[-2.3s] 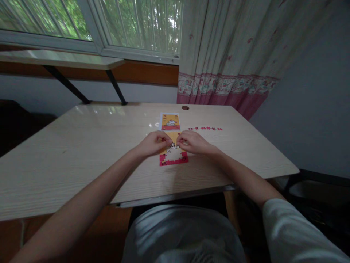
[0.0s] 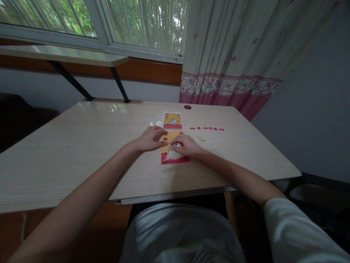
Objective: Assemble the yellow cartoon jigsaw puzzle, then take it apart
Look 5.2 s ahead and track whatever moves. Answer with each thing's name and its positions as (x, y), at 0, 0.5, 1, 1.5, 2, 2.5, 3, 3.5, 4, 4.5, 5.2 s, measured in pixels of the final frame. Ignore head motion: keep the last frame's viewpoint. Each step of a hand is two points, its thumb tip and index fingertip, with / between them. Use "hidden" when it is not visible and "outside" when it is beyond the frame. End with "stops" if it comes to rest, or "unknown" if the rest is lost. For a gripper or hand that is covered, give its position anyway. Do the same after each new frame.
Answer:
white cartoon puzzle piece: (199, 137) (199, 137) (199, 138) (199, 138) (198, 138) (196, 139) (190, 136) (177, 137) (178, 142) (177, 147) (175, 148)
left hand: (167, 143)/(167, 135) (168, 146)/(167, 135) (168, 145)/(167, 135) (170, 145)/(167, 134) (170, 145)/(167, 134) (170, 144)/(168, 135) (171, 139)/(170, 134) (176, 137)/(175, 139) (170, 137)/(171, 133) (170, 145)/(170, 135) (174, 148)/(173, 136)
right hand: (171, 148)/(171, 145) (172, 148)/(170, 147) (184, 139)/(183, 139) (199, 140)/(200, 138) (199, 140)/(196, 138) (199, 141)/(196, 138) (191, 138)/(189, 135) (177, 140)/(176, 136) (178, 146)/(177, 142) (177, 151)/(177, 148) (177, 150)/(177, 151)

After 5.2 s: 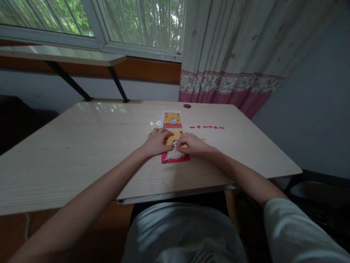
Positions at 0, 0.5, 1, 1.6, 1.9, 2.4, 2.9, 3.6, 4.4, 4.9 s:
white and yellow puzzle piece: (203, 139) (203, 139) (204, 139) (201, 139) (188, 137) (178, 139) (178, 137) (178, 137) (184, 144) (182, 147)
left hand: (174, 147)/(173, 135) (176, 145)/(173, 136) (176, 146)/(174, 136) (175, 141)/(173, 135) (176, 141)/(176, 138) (177, 142)/(177, 144) (174, 138)/(173, 139) (174, 138)/(173, 140) (170, 148)/(176, 150) (170, 148)/(176, 150)
right hand: (177, 149)/(177, 150) (202, 133)/(201, 134) (204, 143)/(203, 140) (202, 142)/(201, 140) (188, 139)/(188, 138) (179, 141)/(178, 137) (182, 136)/(181, 135) (182, 137)/(181, 136) (185, 146)/(184, 147) (184, 148)/(184, 149)

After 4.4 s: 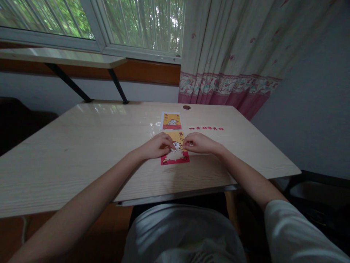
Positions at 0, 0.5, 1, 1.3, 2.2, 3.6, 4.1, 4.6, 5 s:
left hand: (169, 149)/(176, 151) (169, 149)/(176, 151) (169, 150)/(176, 151) (170, 150)/(177, 152) (167, 157)/(171, 143) (169, 153)/(172, 140) (168, 149)/(171, 140) (166, 146)/(172, 140) (167, 147)/(172, 140)
right hand: (184, 148)/(184, 148) (184, 149)/(184, 150) (183, 147)/(183, 147) (183, 148)/(182, 147) (196, 134)/(196, 135) (205, 128)/(203, 127) (221, 127)/(219, 127) stops

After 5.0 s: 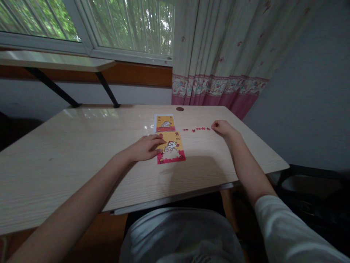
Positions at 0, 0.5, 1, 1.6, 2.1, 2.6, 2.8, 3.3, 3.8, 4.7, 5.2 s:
right hand: (214, 128)/(212, 128) (216, 126)/(215, 128) (217, 126)/(216, 128) (202, 128)/(202, 127) (201, 129)/(200, 129) (202, 132)/(201, 132) (205, 130)/(203, 130) (216, 128)/(212, 127) (218, 128)/(214, 128) (216, 132)/(216, 133) (215, 130)/(214, 130)

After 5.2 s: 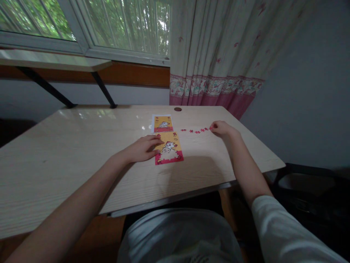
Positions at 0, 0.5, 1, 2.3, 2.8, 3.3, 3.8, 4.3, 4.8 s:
red puzzle piece: (211, 129) (180, 135) (168, 141) (168, 156) (168, 156) (167, 156) (168, 156) (170, 155) hidden
left hand: (158, 151)/(163, 143) (164, 146)/(167, 144) (166, 143)/(166, 145) (161, 155)/(162, 142) stops
right hand: (213, 130)/(212, 130) (178, 138)/(180, 136) (169, 141)/(170, 140) (171, 158)/(169, 158) (169, 159)/(168, 159) (169, 157)/(167, 158) (170, 155)/(169, 155) (175, 158)/(175, 159) (191, 134)/(191, 135)

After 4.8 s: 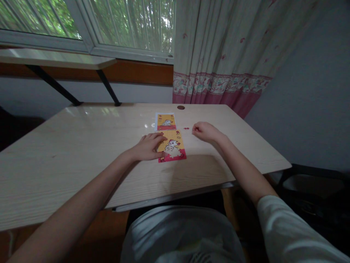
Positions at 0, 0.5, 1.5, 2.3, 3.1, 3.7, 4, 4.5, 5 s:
red puzzle piece: (206, 130) (207, 130) (208, 132) (174, 148) (172, 153) (170, 155) stops
right hand: (195, 132)/(194, 134) (206, 132)/(207, 132) (208, 134)/(207, 134) (174, 153)/(175, 149) (172, 156)/(173, 154) (177, 147)/(179, 146) (183, 150)/(184, 149) (183, 145)/(184, 145) (191, 130)/(189, 127)

